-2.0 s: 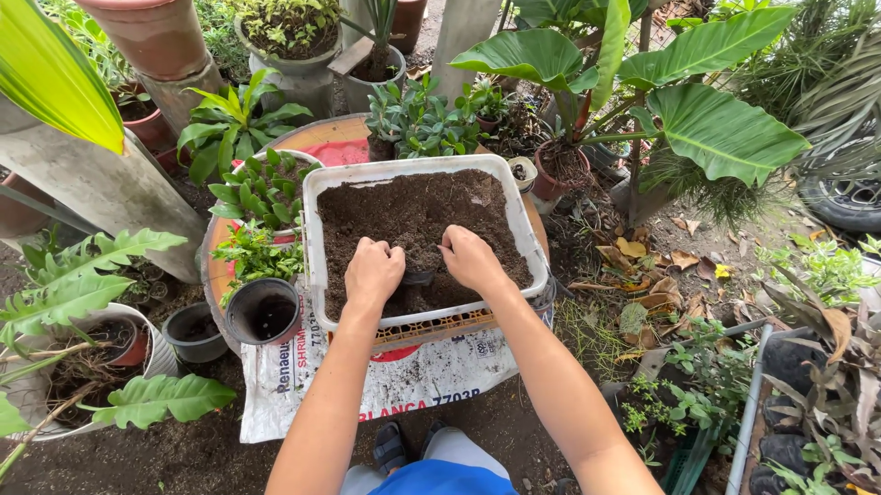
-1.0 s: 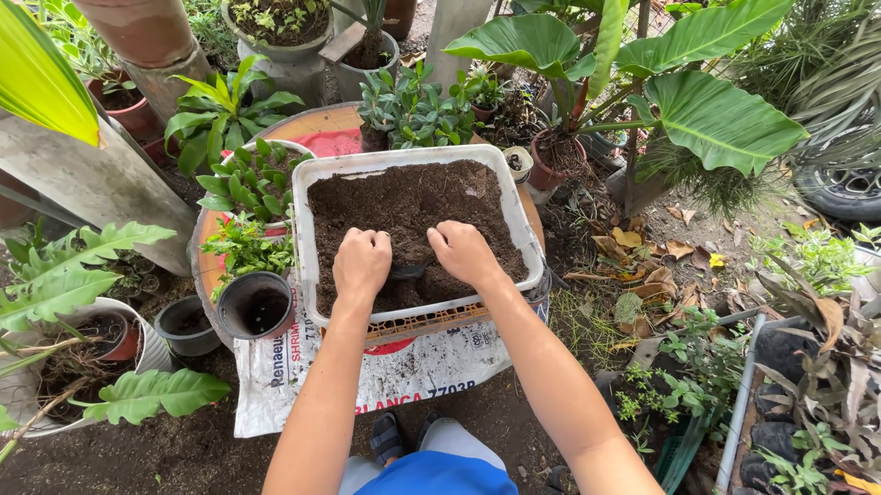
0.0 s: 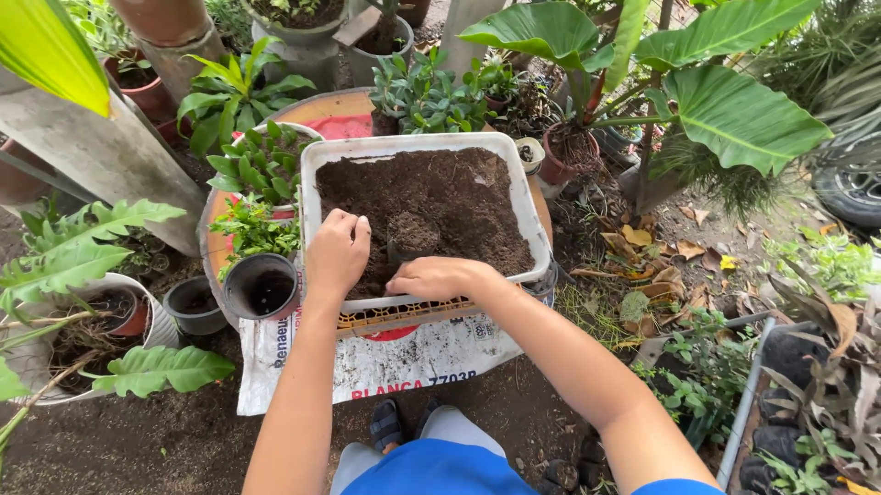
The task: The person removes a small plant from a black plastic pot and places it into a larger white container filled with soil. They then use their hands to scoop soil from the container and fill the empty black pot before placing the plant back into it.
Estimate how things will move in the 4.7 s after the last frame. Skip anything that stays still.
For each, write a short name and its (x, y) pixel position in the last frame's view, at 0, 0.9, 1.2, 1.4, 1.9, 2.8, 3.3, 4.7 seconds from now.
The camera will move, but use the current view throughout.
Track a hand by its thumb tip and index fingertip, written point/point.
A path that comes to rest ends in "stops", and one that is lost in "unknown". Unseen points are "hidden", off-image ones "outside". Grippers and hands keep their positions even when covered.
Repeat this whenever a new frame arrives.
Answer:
left hand: (363, 218)/(360, 231) (398, 239)/(389, 242) (401, 237)/(397, 238) (399, 238)/(394, 237) (401, 238)/(396, 237) (395, 228)/(390, 235) (397, 233)/(390, 239) (399, 230)/(390, 243)
right hand: (391, 285)/(390, 291) (462, 282)/(447, 269) (450, 231)/(440, 218) (427, 234)/(411, 211) (445, 222)/(437, 212) (421, 238)/(410, 227) (439, 229)/(446, 234) (440, 223)/(449, 230)

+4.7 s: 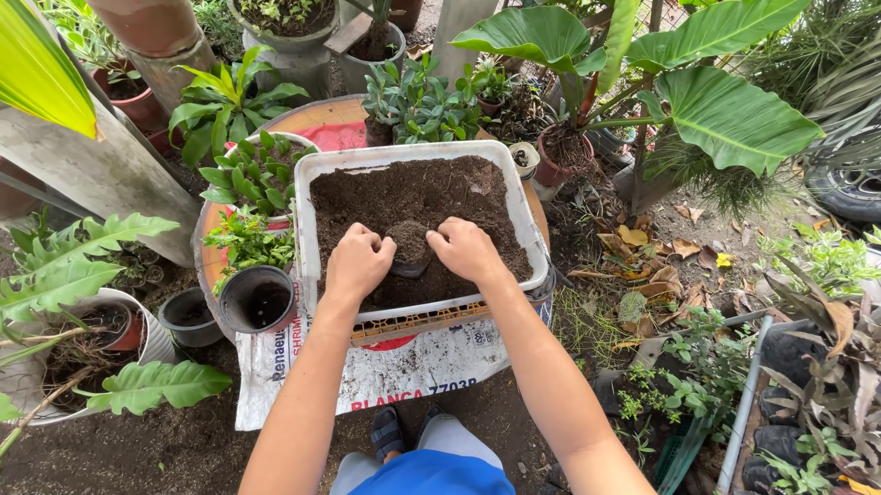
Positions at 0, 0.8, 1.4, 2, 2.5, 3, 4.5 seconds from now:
left hand: (390, 240)/(382, 253) (405, 250)/(399, 237) (367, 240)/(368, 231) (377, 235)/(382, 230) (371, 239)/(377, 234) (373, 236)/(376, 230) (256, 246)/(251, 242)
right hand: (432, 232)/(441, 239) (431, 227)/(427, 213) (431, 297)/(438, 275) (419, 252)/(408, 236) (445, 220)/(431, 210) (430, 246)/(432, 235) (267, 225)/(265, 226)

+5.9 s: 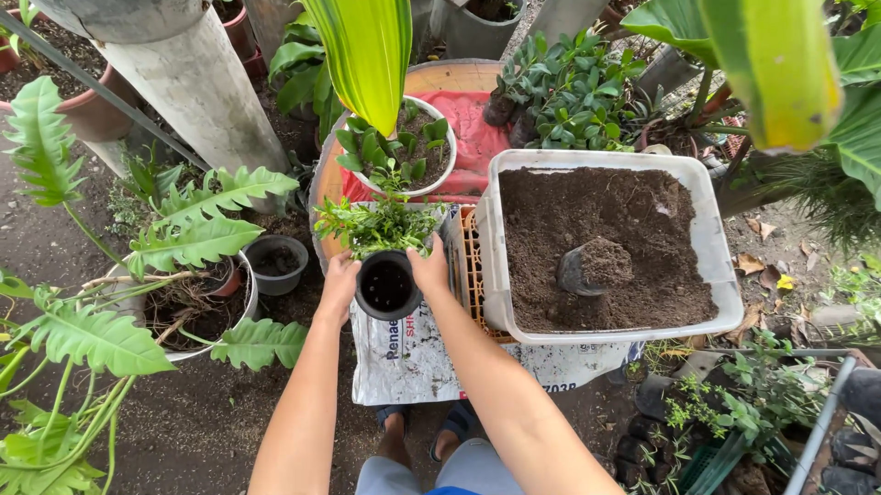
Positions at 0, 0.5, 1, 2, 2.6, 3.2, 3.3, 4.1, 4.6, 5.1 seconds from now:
bunch of leafy green cuttings: (379, 224) (381, 223) (379, 222) (359, 222) (378, 215) (380, 207) (382, 207) (398, 223) (419, 240) (565, 239)
left hand: (358, 262)/(349, 253) (372, 256)/(369, 245) (389, 249)/(375, 217) (364, 260)/(356, 260) (376, 230)/(374, 225) (373, 220)/(379, 220) (371, 221)/(377, 222) (367, 240)/(362, 231) (408, 271)/(405, 271) (523, 282)/(517, 269)
right hand: (411, 250)/(432, 232) (419, 236)/(421, 230) (427, 214)/(428, 208) (404, 222)/(408, 218) (429, 214)/(431, 211) (438, 245)/(439, 216) (438, 250)/(436, 222) (412, 254)/(415, 241) (426, 270)/(432, 246) (537, 272)/(553, 249)

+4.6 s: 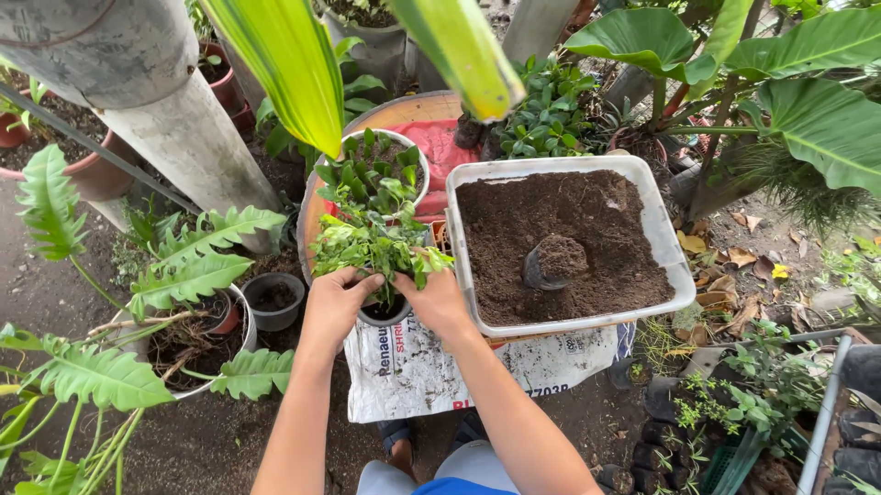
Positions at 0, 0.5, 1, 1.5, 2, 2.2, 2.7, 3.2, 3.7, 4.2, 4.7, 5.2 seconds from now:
bunch of leafy green cuttings: (381, 247) (488, 226) (568, 216) (556, 215) (541, 239) (538, 244) (532, 250) (544, 257) (543, 260) (538, 264) (531, 254) (540, 258)
left hand: (380, 280)/(379, 281) (481, 275)/(475, 264) (550, 258)/(545, 246) (545, 241)/(537, 229) (530, 248)/(514, 243) (528, 257)/(517, 250) (526, 272)/(523, 254) (505, 267)/(509, 261) (511, 266)/(512, 262) (513, 263)/(508, 261) (503, 260)/(505, 255) (533, 284)/(511, 256)
right hand: (396, 277)/(400, 255) (492, 264)/(505, 242) (574, 256)/(573, 234) (572, 228)/(564, 220) (561, 246)/(546, 228) (556, 251)/(541, 236) (548, 260)/(535, 248) (576, 265)/(563, 231) (561, 264)/(549, 237) (549, 265)/(537, 244) (546, 259)/(543, 242) (566, 251)/(556, 235)

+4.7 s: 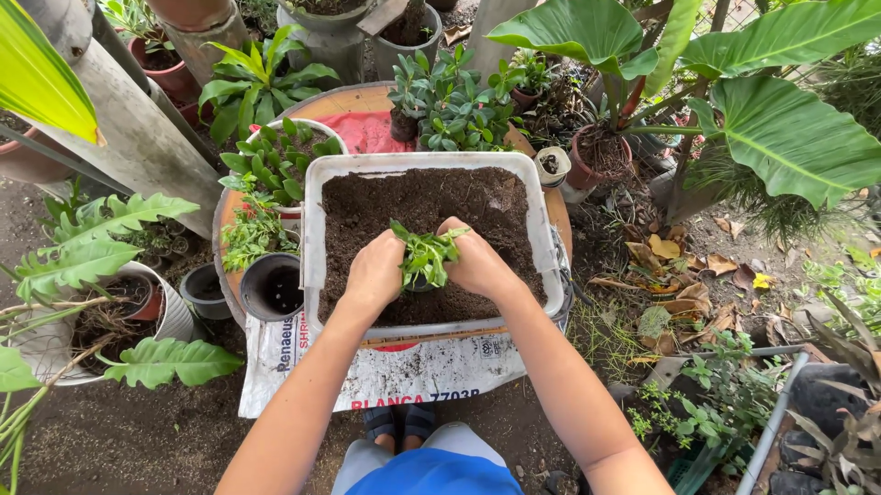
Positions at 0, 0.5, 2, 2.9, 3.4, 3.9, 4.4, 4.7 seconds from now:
bunch of leafy green cuttings: (425, 254) (427, 259) (426, 263) (438, 262) (432, 225) (424, 239) (428, 254) (432, 261)
left hand: (396, 259)/(399, 255) (416, 286)/(399, 256) (387, 254)/(386, 247) (435, 278)/(434, 226) (434, 240)/(428, 229) (418, 252)/(411, 241) (400, 277)/(395, 248) (400, 273)/(405, 255)
right hand: (439, 261)/(437, 242) (455, 254)/(446, 236) (426, 246)/(403, 236) (464, 324)/(455, 304) (449, 287)/(439, 268) (432, 293)/(426, 276) (445, 272)/(447, 244) (447, 269)/(444, 255)

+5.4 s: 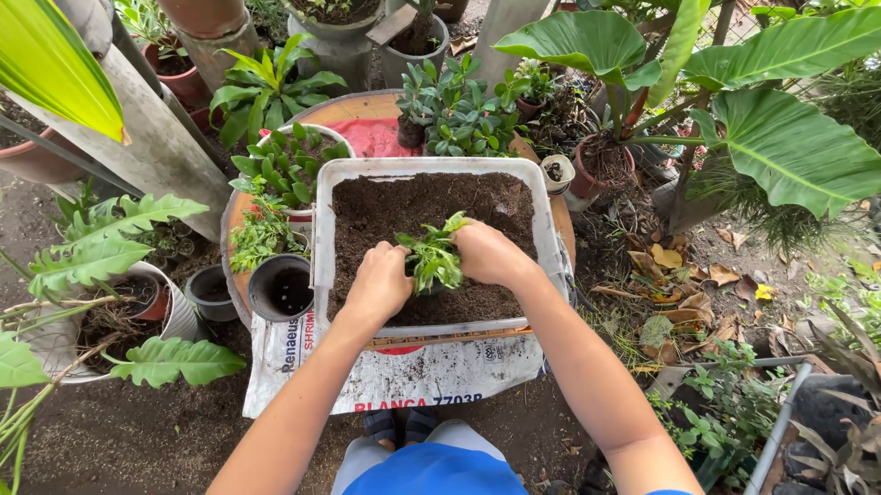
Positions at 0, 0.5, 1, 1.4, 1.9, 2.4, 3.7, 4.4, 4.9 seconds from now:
left hand: (405, 275)/(406, 256) (402, 263)/(406, 263) (405, 263)/(409, 262) (409, 275)/(411, 254) (410, 266)/(413, 254) (404, 258)/(408, 243) (400, 262)/(406, 240) (404, 251)/(395, 252) (409, 259)/(402, 266)
right hand: (454, 261)/(449, 249) (449, 262)/(442, 247) (437, 250)/(434, 245) (461, 264)/(456, 246) (452, 265)/(442, 253) (459, 261)/(458, 250) (460, 271)/(447, 253) (467, 261)/(467, 250) (457, 265)/(453, 249)

